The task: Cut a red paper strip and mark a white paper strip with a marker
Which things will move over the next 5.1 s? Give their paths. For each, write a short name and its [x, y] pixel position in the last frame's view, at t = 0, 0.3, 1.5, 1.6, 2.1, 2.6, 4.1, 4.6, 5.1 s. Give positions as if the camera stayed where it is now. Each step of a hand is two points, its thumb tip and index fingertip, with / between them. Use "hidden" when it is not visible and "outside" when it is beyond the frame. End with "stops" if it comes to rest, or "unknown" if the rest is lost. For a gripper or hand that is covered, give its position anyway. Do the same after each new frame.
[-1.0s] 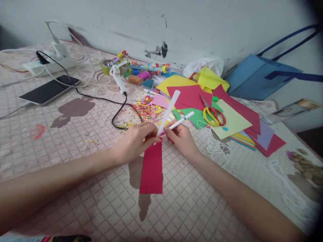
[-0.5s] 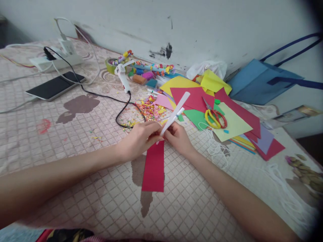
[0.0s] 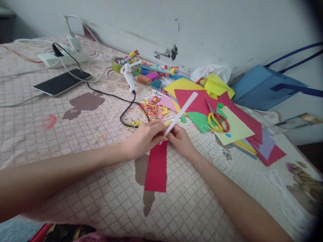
white marker with pink tip: [174, 123] [174, 124] [177, 123] [176, 123] [172, 122] [170, 121] [174, 124] [177, 128] [180, 133]
right hand: [164, 132]/[163, 132] [165, 132]/[164, 132] [166, 133]/[166, 132] [166, 133]/[165, 133] [163, 133]/[163, 133] [162, 135]/[161, 134] [162, 136]/[162, 135] [164, 137]/[165, 137] [165, 140]/[167, 141]

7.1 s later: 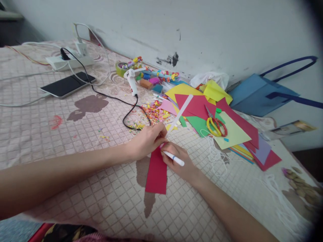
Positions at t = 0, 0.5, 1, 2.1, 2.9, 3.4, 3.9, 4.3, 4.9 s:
white marker with pink tip: [173, 157] [188, 139] [187, 134] [185, 133] [176, 123] [174, 124] [172, 123] [170, 123] [166, 122]
right hand: [164, 152]/[161, 154] [173, 144]/[174, 145] [174, 137]/[175, 137] [174, 136]/[173, 136] [166, 132]/[168, 136] [164, 135]/[165, 138] [164, 136]/[163, 138] [163, 136]/[163, 139] [161, 137]/[164, 140]

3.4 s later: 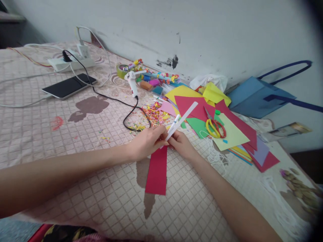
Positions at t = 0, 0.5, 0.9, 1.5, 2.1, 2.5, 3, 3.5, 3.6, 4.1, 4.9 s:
white marker with pink tip: [174, 125] [172, 125] [170, 124] [166, 123] [191, 148] [180, 155] [173, 158] [174, 159] [175, 158] [180, 148] [182, 139]
right hand: [164, 136]/[165, 139] [164, 137]/[163, 139] [163, 137]/[163, 140] [161, 139]/[164, 142] [175, 149]/[175, 149] [166, 153]/[163, 152] [164, 154]/[160, 153] [164, 155]/[161, 154] [165, 155]/[162, 154] [168, 151]/[166, 150] [168, 145]/[168, 145]

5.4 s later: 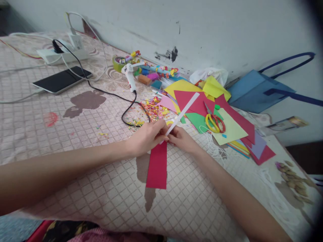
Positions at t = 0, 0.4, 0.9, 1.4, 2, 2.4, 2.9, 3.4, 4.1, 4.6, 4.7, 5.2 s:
white paper strip: [180, 116] [181, 116] [179, 115] [167, 104] [143, 84] [140, 86] [141, 86] [149, 94] [163, 107] [165, 109] [165, 108] [159, 103]
white marker with pink tip: [173, 126] [169, 121] [172, 121] [196, 134] [194, 145] [188, 145] [184, 154] [199, 150] [187, 153] [186, 160] [185, 165] [179, 169]
left hand: [165, 137]/[165, 135] [165, 138]/[164, 135] [165, 136]/[163, 135] [163, 132]/[159, 130] [149, 117]/[145, 115] [147, 114]/[143, 114] [148, 115]/[143, 114] [156, 125]/[151, 123] [163, 137]/[159, 138] [163, 138]/[159, 137] [162, 138]/[159, 137] [161, 133]/[157, 133]
right hand: [164, 135]/[164, 137] [162, 137]/[162, 136] [162, 136]/[162, 136] [183, 134]/[183, 135] [184, 137]/[180, 134] [178, 142]/[177, 137] [173, 168]/[168, 149] [188, 146]/[178, 139] [180, 149]/[176, 142] [179, 156]/[173, 150] [178, 160]/[172, 154] [171, 170]/[166, 161]

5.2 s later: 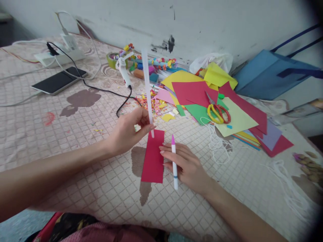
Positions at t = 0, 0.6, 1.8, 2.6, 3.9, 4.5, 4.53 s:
white paper strip: [148, 93] [143, 89] [150, 99] [165, 106] [166, 112] [163, 110] [164, 110]
white marker with pink tip: [174, 163] [169, 168] [171, 174] [175, 163] [196, 148] [177, 160] [177, 160]
left hand: [153, 126]/[148, 126] [149, 124]/[145, 123] [152, 130]/[149, 129] [158, 133]/[156, 132] stops
right hand: [167, 164]/[160, 155] [162, 168]/[156, 159] [160, 187]/[155, 166] [170, 160]/[160, 153] [183, 144]/[176, 135] [173, 155]/[162, 147] [173, 155]/[162, 147]

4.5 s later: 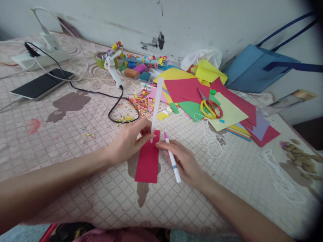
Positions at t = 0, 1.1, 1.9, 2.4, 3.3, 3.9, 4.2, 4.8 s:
white paper strip: [156, 110] [163, 112] [165, 114] [168, 113] stops
white marker with pink tip: [172, 158] [177, 121] [174, 127] [170, 126] [169, 125] [167, 123] [164, 119] [158, 115]
right hand: [168, 154]/[156, 146] [163, 126]/[164, 128] [161, 134]/[162, 135] [158, 136]/[158, 136] [156, 135]/[156, 135] [155, 134]/[155, 134] [153, 134]/[153, 134] [150, 136]/[153, 135]

